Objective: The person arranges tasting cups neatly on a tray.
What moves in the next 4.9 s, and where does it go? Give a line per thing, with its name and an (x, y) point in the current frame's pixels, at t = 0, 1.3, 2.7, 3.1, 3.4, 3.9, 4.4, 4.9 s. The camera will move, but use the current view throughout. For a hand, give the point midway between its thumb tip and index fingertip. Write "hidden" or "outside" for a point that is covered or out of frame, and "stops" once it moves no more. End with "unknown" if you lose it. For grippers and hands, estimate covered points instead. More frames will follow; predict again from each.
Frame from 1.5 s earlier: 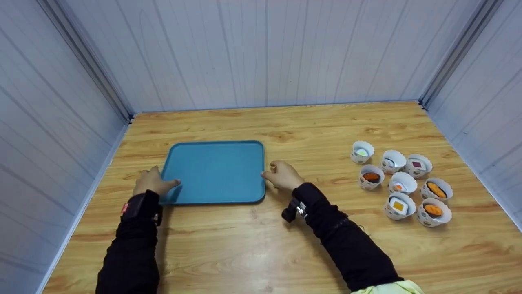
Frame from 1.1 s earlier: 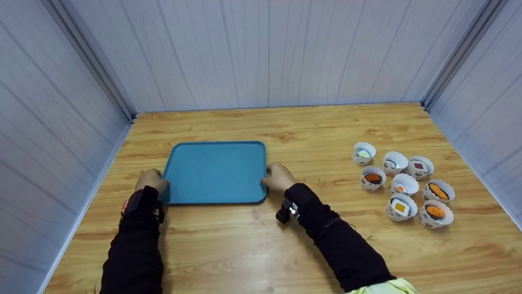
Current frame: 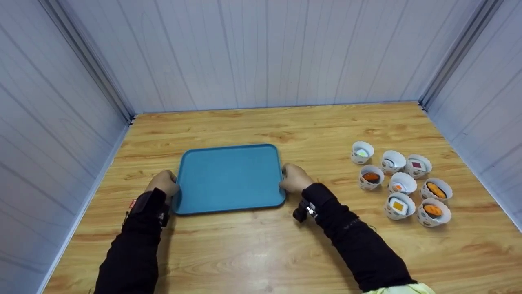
teal plastic tray: (229, 178) (282, 199) (295, 206) stops
left hand: (171, 186) (224, 193) (234, 198) stops
right hand: (279, 178) (335, 196) (353, 191) (406, 177) (436, 185) (438, 198) (435, 204) (435, 202)

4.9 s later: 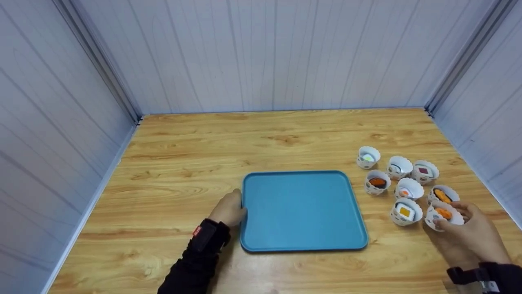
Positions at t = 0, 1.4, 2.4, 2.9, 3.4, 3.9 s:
paper cup with orange roe sushi: (444, 216) (296, 166) (256, 180) stops
right hand: (443, 209) (291, 161) (253, 176) (254, 171) (286, 149) (367, 163)

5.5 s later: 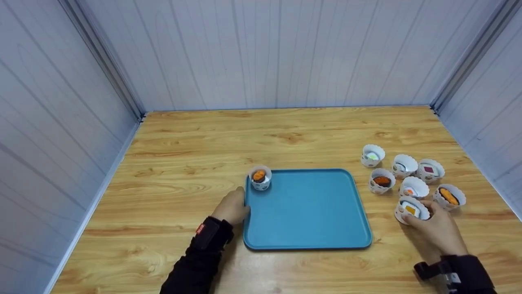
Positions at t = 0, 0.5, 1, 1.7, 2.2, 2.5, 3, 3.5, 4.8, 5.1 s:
paper cup with yellow-centered square sushi: (412, 211) (397, 201) (355, 175) (304, 165) (289, 175) stops
right hand: (408, 206) (393, 196) (350, 172) (299, 163) (286, 174) (285, 175) (291, 169) (335, 159) (384, 168) (377, 170)

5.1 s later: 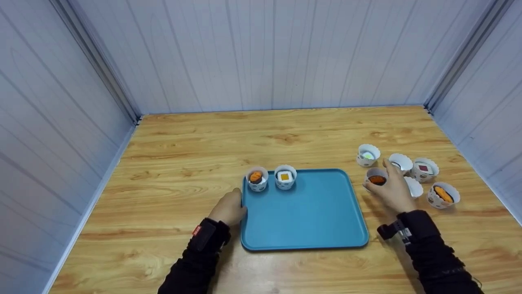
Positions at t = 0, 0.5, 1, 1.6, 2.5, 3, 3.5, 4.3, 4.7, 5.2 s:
paper cup with dark red roe sushi: (377, 180) (376, 179) (374, 175) (339, 162) (312, 176) stops
right hand: (373, 169) (371, 172) (370, 168) (335, 155) (306, 170) (312, 162) (351, 132) (367, 141) (366, 148) (362, 144)

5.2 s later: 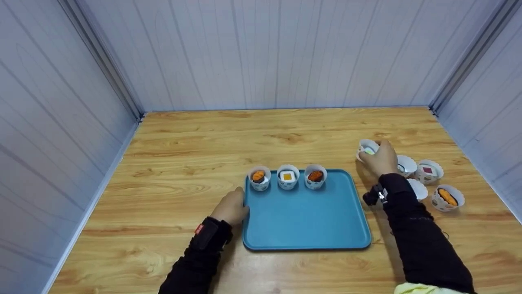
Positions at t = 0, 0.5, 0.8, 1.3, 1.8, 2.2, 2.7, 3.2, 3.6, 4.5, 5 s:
paper cup with green-centered sushi: (368, 150) (352, 155) (346, 169) (341, 177) stops
paper cup with salmon-pink-centered sushi: (416, 190) (416, 190) (416, 190) (416, 190) (416, 190) (416, 190) (416, 190) (416, 190) (412, 191) (397, 182) (344, 177)
right hand: (366, 145) (348, 150) (340, 164) (336, 172) (341, 169) (372, 161) (408, 172) (408, 178) (409, 180) (392, 176) (338, 172)

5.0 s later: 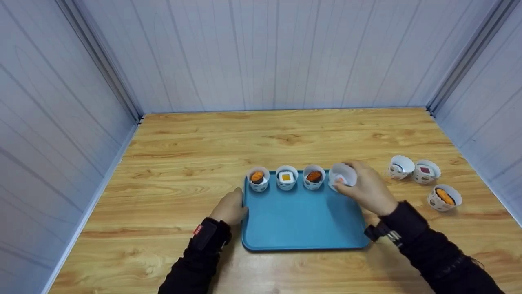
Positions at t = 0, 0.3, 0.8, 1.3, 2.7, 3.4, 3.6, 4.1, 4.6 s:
paper cup with salmon-pink-centered sushi: (343, 177) (307, 183) (268, 209) (261, 221) stops
paper cup with long orange-topped sushi: (445, 198) (445, 198) (445, 198) (445, 198) (445, 198) (445, 198) (443, 197) (440, 198) (422, 184)
right hand: (336, 172) (298, 180) (262, 206) (255, 218) (396, 157) (447, 181) (445, 187) (440, 192) (417, 178)

